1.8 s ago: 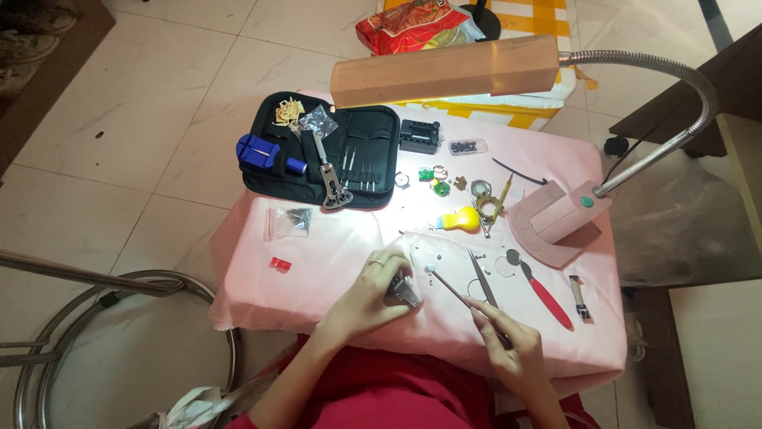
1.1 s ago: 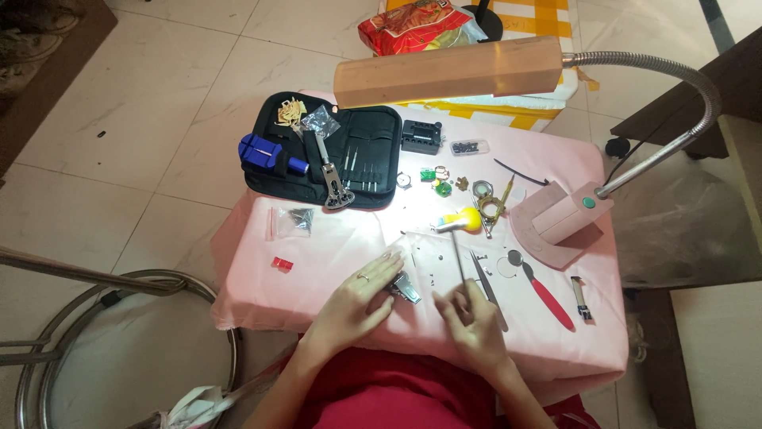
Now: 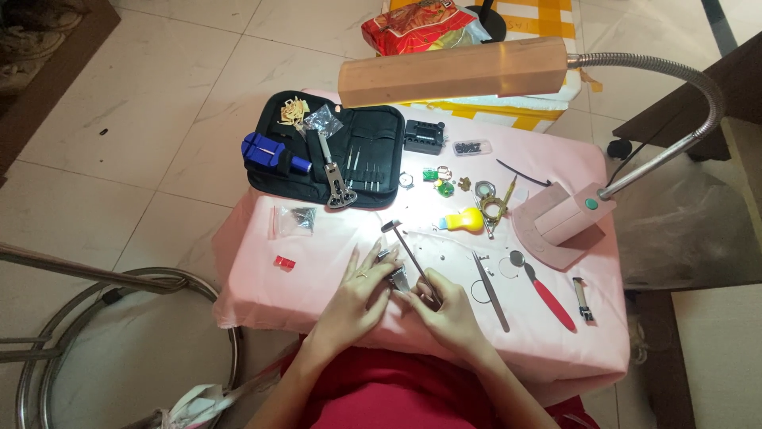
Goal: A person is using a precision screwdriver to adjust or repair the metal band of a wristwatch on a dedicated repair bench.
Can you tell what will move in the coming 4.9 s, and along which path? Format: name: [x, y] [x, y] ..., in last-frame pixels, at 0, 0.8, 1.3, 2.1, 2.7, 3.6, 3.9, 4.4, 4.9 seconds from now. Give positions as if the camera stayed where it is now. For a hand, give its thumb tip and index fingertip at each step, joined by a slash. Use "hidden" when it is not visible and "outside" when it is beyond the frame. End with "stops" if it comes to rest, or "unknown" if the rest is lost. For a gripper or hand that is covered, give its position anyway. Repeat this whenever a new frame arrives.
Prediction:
small watchmaker's hammer: [414, 261] [444, 264] [423, 265] [439, 260] [426, 276] [417, 272] [461, 278] [458, 292] [451, 297]
left hand: [388, 291]/[402, 263] [403, 295]/[400, 260] [391, 296]/[398, 269] [393, 298]/[402, 271] [389, 295]/[400, 261] [399, 302]/[404, 271] stops
right hand: [404, 292]/[431, 302] [420, 295]/[424, 281] [410, 288]/[411, 285] [416, 285]/[439, 302] [417, 303]/[420, 297] [407, 306]/[427, 309] [456, 303]/[461, 317] [476, 313]/[466, 295] [468, 316]/[459, 299]

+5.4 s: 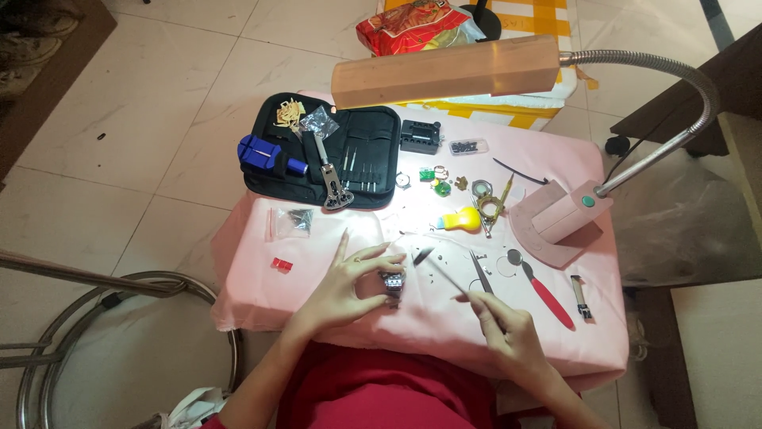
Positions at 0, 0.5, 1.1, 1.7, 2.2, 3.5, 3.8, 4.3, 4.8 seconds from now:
small watchmaker's hammer: [458, 287] [460, 285] [450, 296] [448, 295] [450, 293] [445, 301] [450, 300] [460, 279] [458, 283]
left hand: [393, 301]/[405, 274] [398, 309]/[403, 261] [398, 300]/[393, 257] [395, 300]/[391, 256] [389, 293]/[389, 265] [401, 284]/[392, 262] [401, 284]/[392, 262] [413, 287]/[382, 274] [413, 295]/[377, 244]
right hand: [475, 306]/[460, 301] [477, 305]/[464, 296] [465, 311]/[453, 305] [463, 309]/[448, 307] [468, 309]/[450, 305] [460, 317]/[448, 313] [468, 313]/[454, 309] [484, 302]/[466, 297] [474, 300]/[460, 299]

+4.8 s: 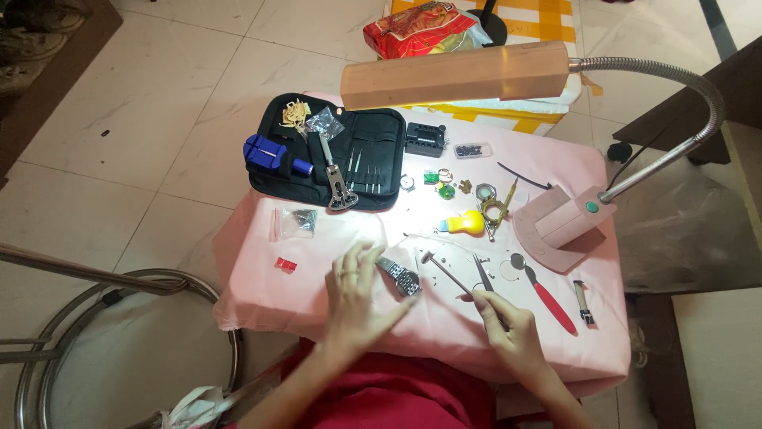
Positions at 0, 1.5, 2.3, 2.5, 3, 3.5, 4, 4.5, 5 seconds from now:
small watchmaker's hammer: [462, 286] [447, 298] [446, 297] [447, 301] [447, 293] [441, 306] [444, 302] [445, 297] [448, 287]
left hand: [417, 297]/[382, 245] [392, 298]/[399, 261] [393, 299]/[397, 260] [393, 301]/[398, 259] [394, 300]/[397, 259] [392, 299]/[398, 259] [393, 298]/[397, 258] stops
right hand: [478, 303]/[463, 302] [460, 305]/[457, 302] [462, 306]/[458, 303] [468, 306]/[459, 308] [461, 303]/[458, 299] stops

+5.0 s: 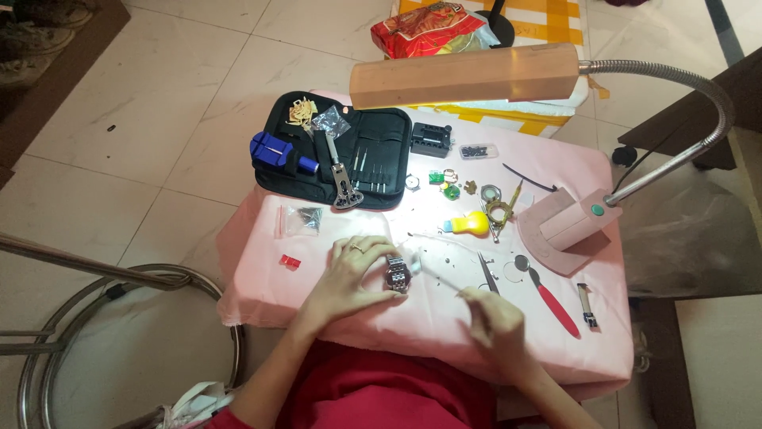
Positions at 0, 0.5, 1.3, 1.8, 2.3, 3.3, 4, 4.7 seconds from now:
metal-band wristwatch with black dial: [396, 274] [389, 276] [427, 265] [423, 260] [425, 269] [414, 274] [416, 294] [418, 295]
small watchmaker's hammer: [454, 287] [474, 276] stops
left hand: [400, 298]/[397, 258] [402, 296]/[394, 266] [419, 288]/[417, 254] [407, 277]/[409, 252] [405, 280]/[402, 267] [390, 260]/[394, 281] [395, 270]/[406, 286] [397, 273]/[402, 296]
right hand: [463, 306]/[463, 298] [472, 282]/[481, 268] [442, 255]/[433, 250] [421, 275]/[424, 238] [434, 277]/[431, 256] [414, 290]/[428, 266] [433, 286]/[421, 297] [444, 290]/[431, 297]

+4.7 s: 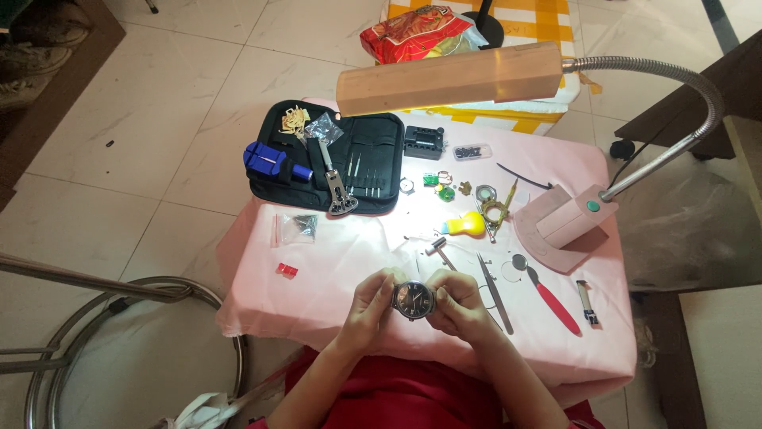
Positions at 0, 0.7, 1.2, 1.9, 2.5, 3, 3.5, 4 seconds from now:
left hand: [391, 278]/[396, 300] [380, 278]/[400, 296] [392, 280]/[391, 303] [401, 288]/[398, 303] [396, 282]/[397, 298] [400, 294]/[397, 303] [393, 291]/[397, 309] [386, 291]/[402, 309]

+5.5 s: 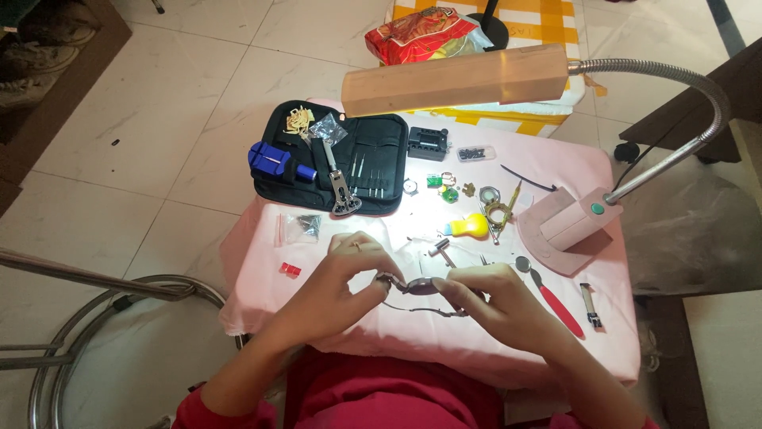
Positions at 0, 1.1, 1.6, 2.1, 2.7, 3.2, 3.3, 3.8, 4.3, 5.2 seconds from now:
metal-band wristwatch with black dial: [419, 290] [426, 301] [426, 299] [424, 293] [428, 284] [428, 287] [427, 288] [433, 224] [436, 209] [428, 219]
left hand: [382, 283]/[403, 285] [392, 304]/[403, 298] [401, 309]/[401, 292] [400, 298]/[394, 287] [397, 295]/[409, 278] [401, 294]/[409, 281] [406, 295]/[410, 282] [394, 239]/[407, 213] [403, 200]/[411, 186] [424, 199]/[430, 192]
right hand: [441, 285]/[456, 312] [449, 303]/[448, 307] [448, 304]/[448, 303] [440, 302]/[443, 300] [460, 267]/[467, 304] [458, 272]/[463, 307] [458, 268]/[463, 307] [448, 233]/[455, 220] [451, 222]/[452, 209] [432, 226]/[425, 214]

